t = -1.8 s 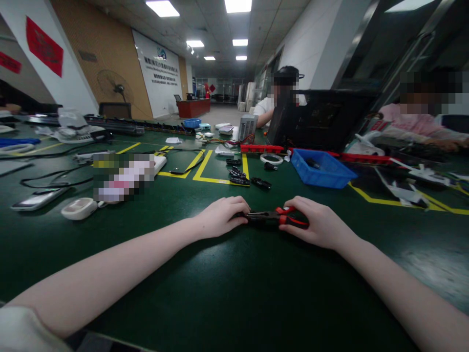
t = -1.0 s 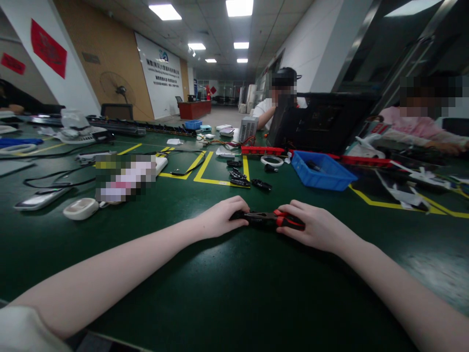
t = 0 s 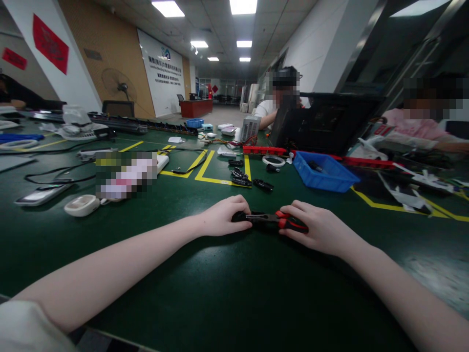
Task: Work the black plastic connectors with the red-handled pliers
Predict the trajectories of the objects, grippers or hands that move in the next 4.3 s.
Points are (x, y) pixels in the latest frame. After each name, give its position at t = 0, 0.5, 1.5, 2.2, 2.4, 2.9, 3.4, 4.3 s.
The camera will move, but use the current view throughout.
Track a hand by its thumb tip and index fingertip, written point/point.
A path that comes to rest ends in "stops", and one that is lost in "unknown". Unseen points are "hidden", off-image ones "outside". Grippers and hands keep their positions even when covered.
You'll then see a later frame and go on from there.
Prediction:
right hand: (283, 230)/(279, 214) (283, 230)/(279, 214) (277, 227)/(275, 210) (274, 230)/(278, 219) (275, 230)/(279, 220) (275, 229)/(279, 223) stops

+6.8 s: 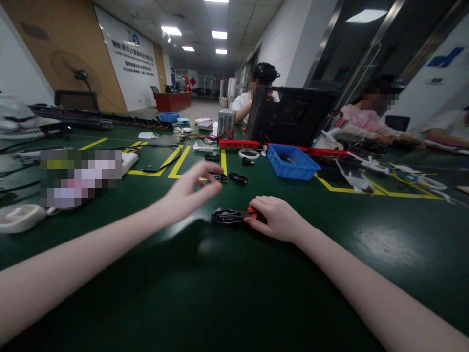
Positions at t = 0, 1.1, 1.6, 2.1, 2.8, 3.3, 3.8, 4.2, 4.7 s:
right hand: (245, 219)/(252, 216) (247, 221)/(256, 215) (247, 222)/(255, 215) (249, 223)/(256, 216) (251, 215)/(256, 215) (256, 207)/(260, 215) stops

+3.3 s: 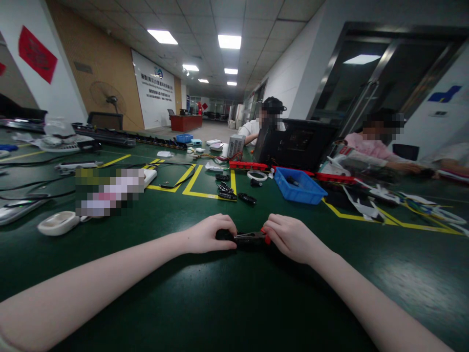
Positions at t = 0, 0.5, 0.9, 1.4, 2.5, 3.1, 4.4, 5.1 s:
right hand: (265, 228)/(268, 237) (263, 228)/(267, 238) (264, 228)/(268, 237) (264, 228)/(268, 237) (264, 228)/(267, 237) (264, 228)/(267, 237) (254, 248)/(262, 239) (257, 245)/(265, 240)

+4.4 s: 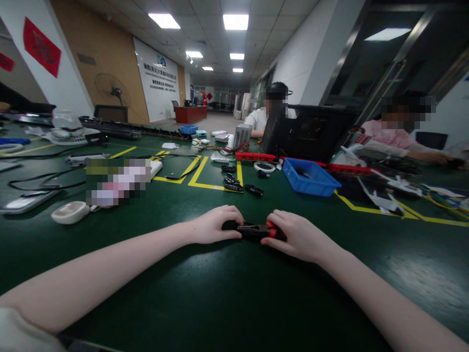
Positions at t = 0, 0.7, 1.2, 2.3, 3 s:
right hand: (263, 240)/(271, 232) (265, 238)/(273, 232) (265, 237)/(274, 232) (268, 231)/(271, 222) (264, 236)/(271, 227)

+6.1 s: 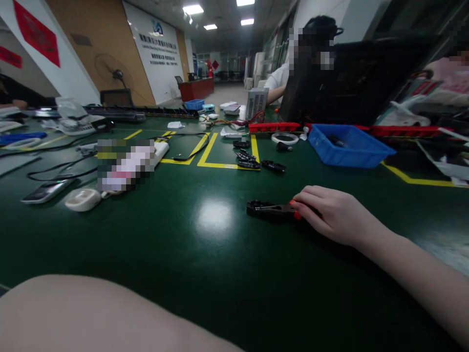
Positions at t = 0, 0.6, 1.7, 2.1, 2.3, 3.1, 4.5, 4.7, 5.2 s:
red-handled needle-nose pliers: (292, 209) (295, 207) (297, 206) (299, 204) (302, 205) (299, 212) (296, 211) stops
black connector with bundled cable: (264, 208) (264, 208) (264, 213) (264, 212) (259, 209) (254, 213) stops
right hand: (294, 205)/(293, 208) (300, 202)/(296, 205) (302, 200)/(296, 204) (305, 196)/(298, 204) (307, 196)/(302, 204) (302, 203)/(301, 212) (302, 203)/(298, 210) stops

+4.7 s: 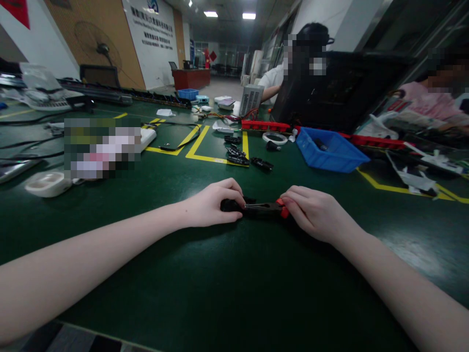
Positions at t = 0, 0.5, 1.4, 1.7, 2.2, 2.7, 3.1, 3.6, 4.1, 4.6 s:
red-handled needle-nose pliers: (280, 207) (279, 206) (278, 206) (278, 206) (284, 200) (278, 201) (297, 197) stops
right hand: (284, 199)/(281, 207) (283, 200)/(280, 206) (282, 199)/(280, 206) (283, 199)/(281, 206) (288, 195)/(284, 199) (279, 197)/(272, 192) (253, 207)/(248, 208) stops

